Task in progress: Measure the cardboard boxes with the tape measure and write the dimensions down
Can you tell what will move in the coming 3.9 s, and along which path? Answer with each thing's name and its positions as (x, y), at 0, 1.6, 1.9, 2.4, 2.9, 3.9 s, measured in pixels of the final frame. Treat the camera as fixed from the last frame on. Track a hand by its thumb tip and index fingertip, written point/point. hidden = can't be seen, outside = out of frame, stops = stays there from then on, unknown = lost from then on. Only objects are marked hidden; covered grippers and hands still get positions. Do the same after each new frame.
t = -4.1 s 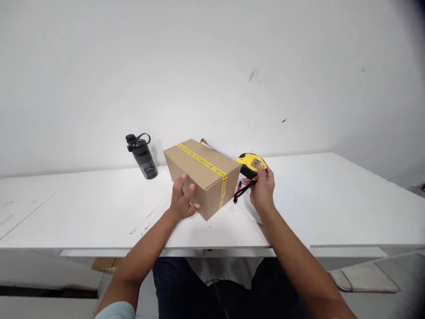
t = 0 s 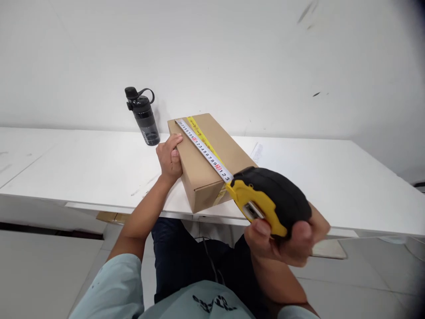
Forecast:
yellow and black tape measure: (269, 202) hidden (272, 198) (262, 188) (246, 168) (267, 192)

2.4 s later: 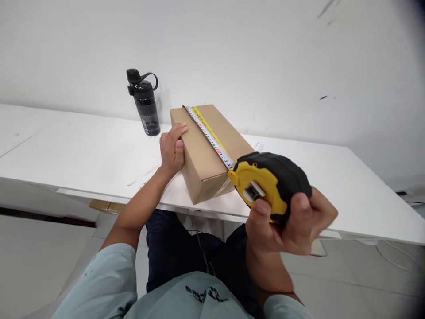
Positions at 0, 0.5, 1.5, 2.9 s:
yellow and black tape measure: (270, 187) (255, 165) (270, 191) hidden
left hand: (179, 144)/(187, 129) (177, 143)/(186, 130) (178, 143)/(186, 129) (180, 143)/(199, 141)
right hand: (256, 200)/(303, 199) (243, 175)/(275, 160) (250, 204)/(287, 192) unknown

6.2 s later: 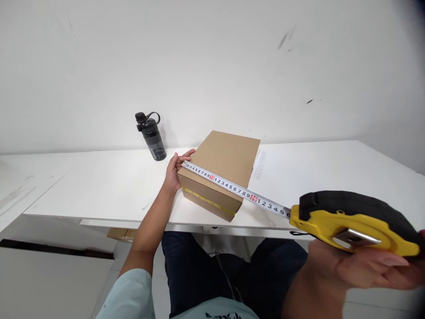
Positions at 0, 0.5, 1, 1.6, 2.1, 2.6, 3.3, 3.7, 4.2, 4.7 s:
brown cardboard box with yellow tape: (218, 174) (219, 175) (218, 171) (218, 171) (217, 170) (217, 169) (222, 165) stops
yellow and black tape measure: (359, 225) (361, 226) (282, 192) (282, 189) (275, 187) (273, 191) (256, 205) (257, 208) (284, 225) (283, 242)
left hand: (178, 150)/(188, 161) (190, 160)/(192, 156) (190, 159)/(191, 155) (190, 158)/(191, 154) (190, 159)/(191, 154) (189, 158)/(190, 155) (190, 151)/(199, 153) (175, 148)/(190, 154) (236, 228)/(241, 210) (278, 278)/(253, 208)
right hand: (395, 268)/outside (400, 262)/outside (286, 211)/(308, 190) (287, 204)/(305, 179) (298, 192)/(292, 177) (312, 180)/(282, 175) (259, 183)/(256, 196) (260, 184)/(258, 197) (320, 208)/(295, 220) (387, 267)/(327, 251)

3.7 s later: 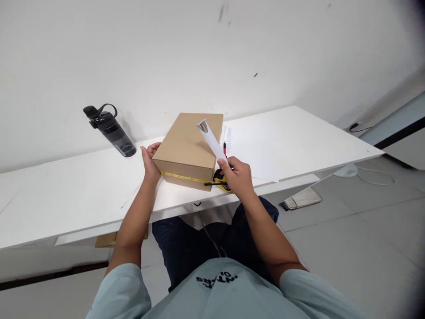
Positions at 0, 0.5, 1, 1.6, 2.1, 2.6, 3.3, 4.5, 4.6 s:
yellow and black tape measure: (222, 180) (242, 187) (242, 201) (240, 208) (228, 204) (190, 128) (183, 120) (179, 120) (179, 120)
red and black pen: (224, 149) (224, 149) (224, 149) (224, 149) (224, 149) (222, 156) (228, 146) (240, 139) (239, 140)
left hand: (138, 143)/(158, 146) (204, 202)/(206, 185) (246, 230)/(221, 181) (238, 234)/(224, 187) (239, 230)/(213, 176) (197, 144)/(180, 112) (181, 128)/(175, 114) (181, 132)/(181, 118) (180, 133)/(182, 118)
right hand: (219, 159)/(223, 171) (262, 166)/(250, 181) (294, 195)/(265, 196) (364, 177)/(400, 144) (277, 246)/(257, 197) (222, 145)/(218, 141) (228, 138)/(220, 137) (224, 137)/(228, 146) (224, 138)/(227, 146)

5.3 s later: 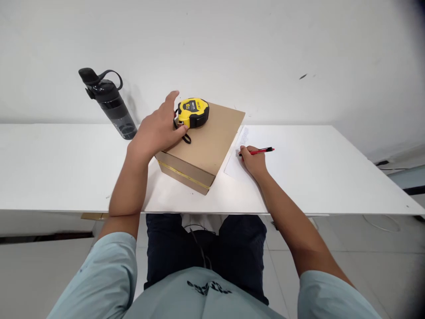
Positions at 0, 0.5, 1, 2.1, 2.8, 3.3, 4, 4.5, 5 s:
yellow and black tape measure: (193, 113) (191, 113) (192, 113) (192, 113) (191, 112) (192, 112) (192, 112) (190, 118) (175, 132)
red and black pen: (258, 152) (260, 151) (260, 151) (260, 150) (259, 150) (257, 149) (253, 153) (248, 152) (248, 152)
left hand: (185, 130)/(181, 97) (177, 120)/(178, 107) (178, 123)/(180, 110) (186, 124)/(186, 110) (186, 123)/(186, 108) (186, 123)/(187, 107) (184, 123)/(188, 111) (178, 115)/(185, 115) (169, 107)/(154, 106)
right hand: (240, 146)/(240, 156) (243, 146)/(243, 156) (243, 144)/(243, 155) (245, 145)/(245, 155) (247, 144)/(245, 155) (246, 145)/(247, 156) (251, 149)/(249, 146) (256, 148)/(255, 145) (255, 147)/(256, 143)

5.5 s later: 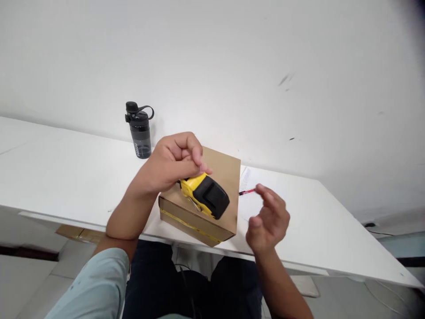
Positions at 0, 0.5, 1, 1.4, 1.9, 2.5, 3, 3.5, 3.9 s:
brown cardboard box with yellow tape: (202, 199) (202, 199) (202, 199) (202, 199) (202, 199) (179, 199) (195, 194) (198, 190) (198, 189)
yellow and black tape measure: (206, 195) (224, 211) (248, 215) (252, 216) (253, 215) (245, 212) (256, 214) (278, 223) (273, 220)
left hand: (215, 168)/(188, 163) (219, 186)/(205, 185) (175, 133)/(163, 131) (184, 155)/(183, 158) (191, 162)/(194, 150) (191, 162)/(189, 156) (204, 168)/(199, 150) stops
right hand: (245, 218)/(263, 196) (203, 222)/(248, 216) (245, 223)/(304, 237) (251, 224)/(292, 229) (249, 216)/(295, 210) (239, 209)/(280, 205) (248, 214)/(296, 214) (273, 225)/(326, 225) (269, 219)/(313, 214)

